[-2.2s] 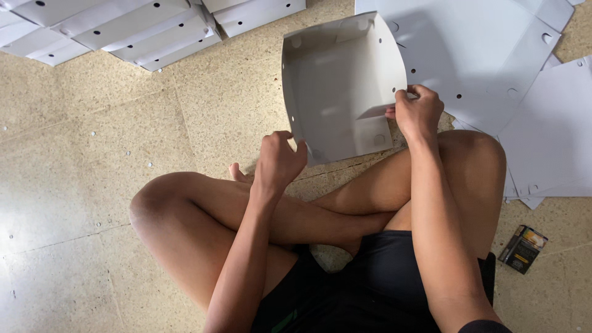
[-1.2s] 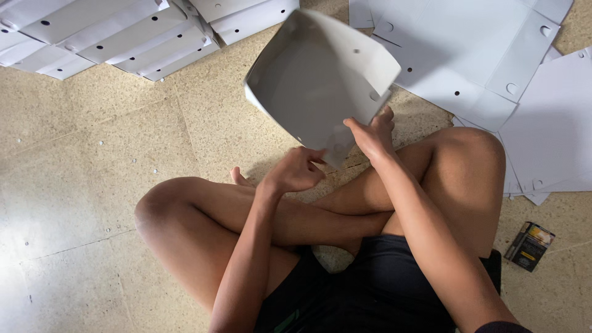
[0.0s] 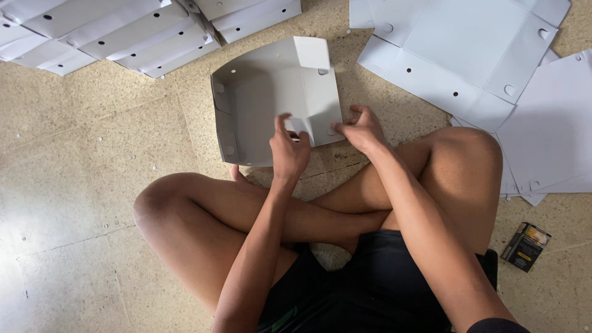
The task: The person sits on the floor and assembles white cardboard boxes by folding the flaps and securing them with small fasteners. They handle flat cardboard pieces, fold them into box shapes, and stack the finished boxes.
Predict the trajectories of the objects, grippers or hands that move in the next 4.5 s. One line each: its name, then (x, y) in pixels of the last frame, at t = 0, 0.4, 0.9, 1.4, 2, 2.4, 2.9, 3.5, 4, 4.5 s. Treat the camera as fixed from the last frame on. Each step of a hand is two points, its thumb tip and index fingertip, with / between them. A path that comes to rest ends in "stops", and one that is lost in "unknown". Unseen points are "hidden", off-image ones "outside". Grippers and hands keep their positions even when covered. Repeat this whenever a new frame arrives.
deep white cardboard box base: (276, 102) (264, 102) (267, 102) (267, 102) (263, 105) (261, 108) (278, 123) (287, 125) (290, 129) (284, 136)
left hand: (304, 134)/(292, 116) (313, 132)/(310, 123) (313, 133)/(312, 134) (313, 135)/(318, 132) (315, 137)/(315, 135) (313, 139)/(314, 136) (322, 155)/(325, 145) (329, 139)/(328, 135) (319, 81)/(315, 84) (317, 101)/(317, 97)
right hand: (333, 126)/(347, 111) (315, 135)/(317, 126) (316, 133)/(320, 123) (317, 132)/(323, 122) (315, 136)/(321, 124) (319, 134)/(319, 132) (324, 145)/(330, 150) (332, 99)/(334, 110) (327, 104)/(333, 87) (327, 96)/(328, 95)

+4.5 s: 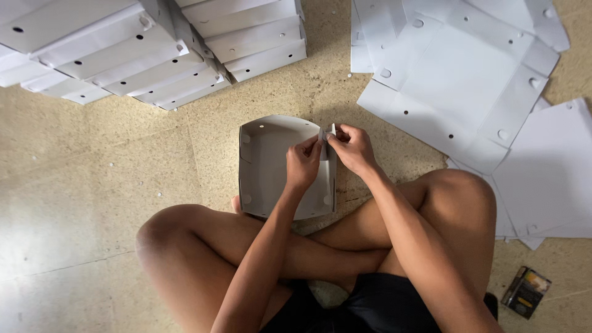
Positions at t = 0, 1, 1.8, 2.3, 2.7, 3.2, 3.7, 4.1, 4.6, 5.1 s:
deep white cardboard box base: (286, 168) (285, 167) (295, 162) (315, 158) (312, 163) (296, 165) (304, 150) (301, 150) (262, 136) (265, 147)
left hand: (318, 139)/(319, 134) (317, 134)/(320, 132) (310, 131)/(305, 123) (280, 121)/(283, 108) (266, 129)/(276, 123) (265, 149)/(238, 131) (284, 189)/(269, 184) (294, 205)/(292, 201) (279, 189)/(276, 187) (306, 204)/(302, 171)
right hand: (328, 133)/(329, 132) (316, 134)/(318, 138) (336, 134)/(335, 118) (355, 123)/(349, 108) (347, 115)/(340, 114) (324, 149)/(359, 104) (336, 199)/(353, 192) (405, 152)/(440, 110) (431, 140)/(466, 115) (464, 182)/(474, 150)

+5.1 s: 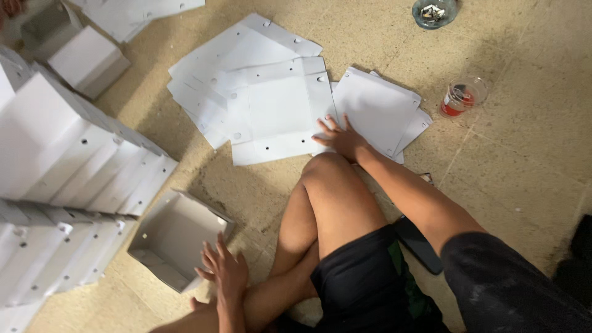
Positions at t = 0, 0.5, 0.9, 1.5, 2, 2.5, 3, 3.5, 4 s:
deep white cardboard box base: (180, 240) (181, 237) (172, 243) (136, 288) (124, 297) stops
shallow white cardboard box lid: (375, 111) (375, 111) (375, 111) (374, 116) (377, 94) (245, 204) (218, 213) (213, 211) (218, 213)
large flat white cardboard box blank: (280, 109) (256, 89) (258, 100) stops
left hand: (239, 255)/(217, 234) (241, 255)/(212, 233) (216, 265)/(191, 269) (216, 263)/(203, 266) (208, 270)/(191, 272) (174, 249)/(184, 250) (204, 252)/(192, 252) (255, 232)/(247, 225) (247, 224)/(237, 219)
right hand: (324, 157)/(312, 135) (281, 132)/(284, 103) (334, 139)/(339, 119) (341, 141)/(342, 128) (346, 78)/(343, 81) (266, 164)/(270, 161) (250, 209)/(251, 196) (241, 206)/(249, 202) (249, 200)/(251, 197)

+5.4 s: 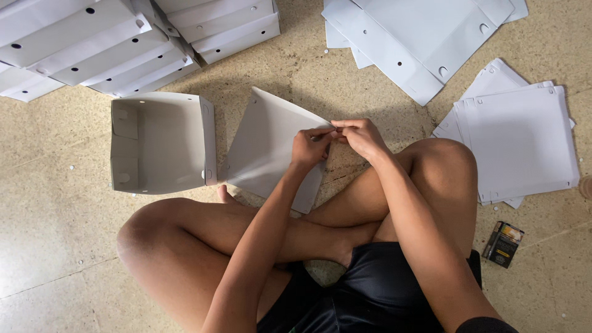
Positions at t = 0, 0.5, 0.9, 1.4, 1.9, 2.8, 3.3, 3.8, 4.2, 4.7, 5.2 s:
shallow white cardboard box lid: (278, 148) (276, 152) (276, 149) (277, 148) (278, 148) (278, 149) (276, 148) (273, 146) (275, 148) (288, 142) (276, 121)
left hand: (335, 135)/(333, 129) (323, 130)/(327, 130) (325, 126)/(326, 124) (324, 125)/(325, 122) (323, 124)/(329, 121) (323, 123)/(324, 120) (321, 120)/(324, 115) (312, 122)/(319, 114) (319, 123)/(323, 118) (320, 152)/(316, 129) (319, 180)/(313, 167)
right hand: (344, 134)/(328, 124) (332, 134)/(331, 122) (333, 124)/(334, 117) (330, 123)/(340, 104) (328, 124)/(334, 116) (328, 123)/(331, 110) (325, 123)/(324, 108) (321, 125)/(321, 109) (329, 124)/(325, 113) (343, 122)/(344, 114) (318, 151)/(328, 149)

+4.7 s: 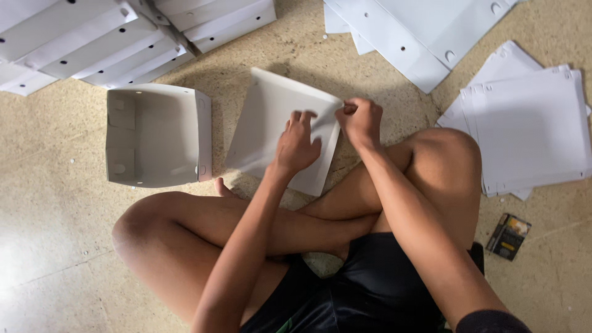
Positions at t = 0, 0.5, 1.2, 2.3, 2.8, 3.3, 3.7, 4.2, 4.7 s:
shallow white cardboard box lid: (284, 131) (272, 109) (260, 113) (256, 114) (256, 112) (255, 120) (256, 122) (262, 120) (291, 98)
left hand: (318, 142)/(313, 118) (317, 170)/(310, 157) (311, 142)/(311, 141) (307, 135)/(309, 132) (310, 139)/(308, 133) (306, 138)/(306, 134) (307, 140)/(309, 136) (298, 143)/(302, 129) (290, 157)/(285, 136)
right hand: (341, 109)/(343, 101) (315, 140)/(326, 138) (311, 138)/(315, 129) (314, 131)/(315, 121) (312, 134)/(316, 122) (311, 133)/(311, 128) (308, 141)/(309, 136) (321, 136)/(325, 132) (329, 120)/(343, 114)

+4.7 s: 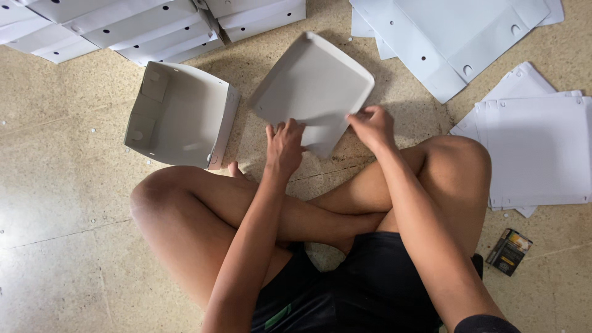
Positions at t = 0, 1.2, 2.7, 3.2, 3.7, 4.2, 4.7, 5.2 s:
shallow white cardboard box lid: (312, 93) (293, 112) (289, 129) (287, 134) (288, 131) stops
left hand: (304, 149)/(302, 128) (335, 148)/(330, 123) (340, 109)/(340, 106) (335, 112)/(336, 110) (336, 111)/(339, 106) (336, 111)/(339, 106) (333, 108)/(337, 108) (336, 105)/(336, 106)
right hand: (347, 116)/(359, 113) (350, 130)/(348, 126) (342, 108)/(338, 96) (341, 117)/(343, 114) (341, 112)/(340, 117) (341, 109)/(343, 115) (341, 111)/(342, 119) (339, 108)/(339, 111)

